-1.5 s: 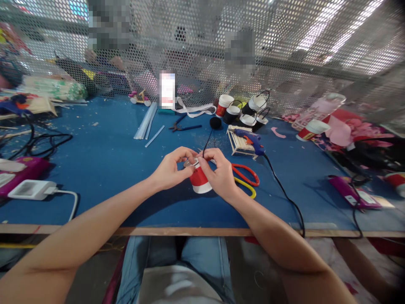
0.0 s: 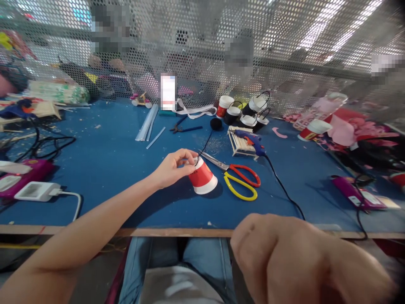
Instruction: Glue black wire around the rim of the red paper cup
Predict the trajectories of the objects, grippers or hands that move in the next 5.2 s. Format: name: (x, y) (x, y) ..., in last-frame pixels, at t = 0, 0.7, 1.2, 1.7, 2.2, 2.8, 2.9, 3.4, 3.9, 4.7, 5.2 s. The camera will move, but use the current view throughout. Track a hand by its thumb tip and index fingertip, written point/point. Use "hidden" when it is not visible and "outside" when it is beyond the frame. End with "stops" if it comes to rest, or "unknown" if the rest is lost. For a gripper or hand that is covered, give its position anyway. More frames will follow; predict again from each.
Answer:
red paper cup: (202, 177) (201, 174) (199, 169) (203, 166) (196, 165) (192, 159) stops
blue hot glue gun: (251, 139) (251, 139) (250, 138) (254, 131) (234, 135) (223, 156) (223, 156) (221, 161) (222, 161) (221, 161) (224, 158)
black wire: (199, 158) (196, 157) (196, 155) (204, 164) (192, 154) (187, 148) stops
left hand: (195, 168)/(191, 166) (194, 167)/(190, 165) (192, 164)/(195, 157) (203, 174)/(196, 161) (194, 164)/(190, 147) (187, 157)/(189, 143) (187, 158)/(189, 143) (191, 157)/(189, 144) (191, 159)/(189, 145) (191, 160)/(189, 141) (190, 161)/(190, 141)

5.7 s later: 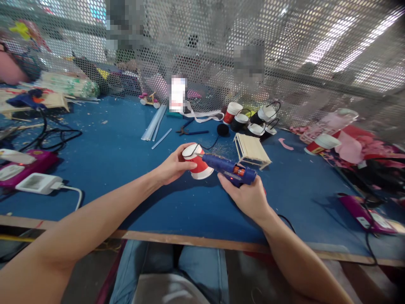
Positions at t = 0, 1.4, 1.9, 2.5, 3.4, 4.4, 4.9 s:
red paper cup: (199, 163) (199, 163) (199, 163) (200, 163) (200, 165) (196, 167) (198, 179)
blue hot glue gun: (231, 170) (234, 167) (233, 168) (234, 167) (244, 159) (257, 145) (259, 150)
black wire: (194, 151) (194, 150) (194, 151) (195, 151) (195, 150) (202, 164) (208, 170)
left hand: (198, 166)/(198, 145) (198, 166)/(198, 145) (198, 167)/(198, 145) (197, 167)/(198, 146) (195, 168)/(199, 146) (199, 176)/(200, 146) (200, 183)/(208, 154)
right hand: (220, 175)/(223, 178) (222, 174)/(224, 176) (221, 176)/(224, 177) (222, 174)/(225, 176) (228, 169)/(228, 176) (256, 146)/(259, 148) (215, 160)/(205, 165)

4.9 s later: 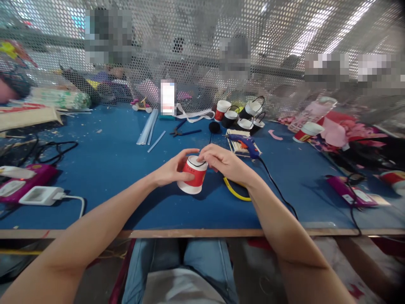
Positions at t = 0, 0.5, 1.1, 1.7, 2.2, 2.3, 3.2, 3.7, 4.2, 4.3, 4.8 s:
left hand: (195, 178)/(200, 151) (194, 173)/(198, 151) (194, 168)/(193, 149) (194, 171)/(197, 150) (193, 172)/(198, 150) (193, 171)/(198, 150) (198, 173)/(195, 150) (197, 173)/(195, 145) (198, 173)/(196, 146) (198, 172)/(196, 147) (197, 165)/(192, 146)
right hand: (206, 156)/(198, 161) (209, 160)/(209, 162) (210, 160)/(212, 164) (209, 161)/(210, 165) (208, 161)/(202, 158) (207, 162)/(202, 161) (206, 163)/(200, 164) (205, 162)/(200, 164) (204, 162)/(200, 164) (204, 163)/(199, 164) (203, 167)/(197, 158)

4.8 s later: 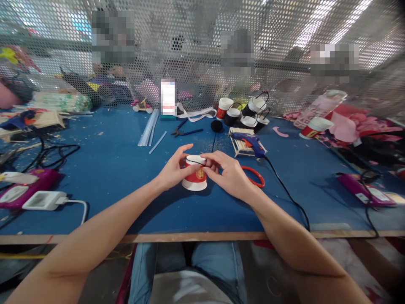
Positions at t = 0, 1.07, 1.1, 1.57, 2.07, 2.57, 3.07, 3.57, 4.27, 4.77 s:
red paper cup: (195, 173) (193, 171) (192, 170) (187, 162) (189, 167) stops
blue hot glue gun: (251, 141) (251, 141) (251, 141) (251, 139) (244, 143) (234, 149) (227, 160) (229, 158) stops
black wire: (200, 164) (198, 163) (198, 162) (194, 157) (196, 159) (194, 158) (193, 156) stops
left hand: (200, 167)/(194, 147) (197, 165)/(192, 146) (196, 164)/(191, 145) (191, 160)/(184, 137) (193, 161)/(187, 141) (193, 159)/(184, 142) (191, 158)/(182, 142) stops
right hand: (207, 168)/(199, 159) (205, 169)/(200, 158) (205, 168)/(201, 157) (254, 141)/(256, 137) unknown

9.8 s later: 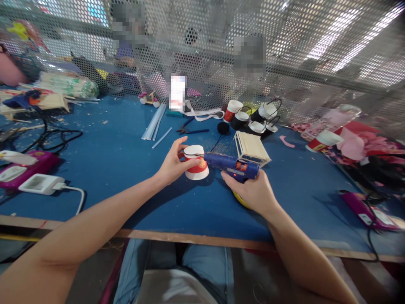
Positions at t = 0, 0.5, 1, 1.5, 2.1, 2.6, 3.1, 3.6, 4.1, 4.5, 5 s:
blue hot glue gun: (234, 166) (239, 163) (239, 161) (236, 166) (237, 166) (240, 163) (255, 149) (260, 135) (260, 147) stops
black wire: (199, 155) (199, 155) (199, 154) (199, 155) (199, 155) (199, 155) (200, 154) (202, 154) (205, 158) (205, 160) (205, 163)
left hand: (200, 161)/(188, 138) (199, 161)/(188, 138) (199, 161)/(188, 138) (200, 161)/(189, 138) (199, 161)/(188, 138) (199, 161)/(187, 138) (198, 159)/(188, 139) (198, 158)/(193, 144) (199, 163)/(196, 147) (201, 166)/(196, 146) (203, 170)/(197, 148)
right hand: (223, 173)/(226, 176) (226, 171)/(233, 178) (226, 169)/(233, 175) (224, 173)/(227, 172) (225, 174)/(227, 174) (227, 171)/(233, 177) (240, 157)/(244, 159) (258, 139)/(260, 149) (234, 146)/(231, 144) (210, 166)/(211, 165) (217, 164)/(215, 167)

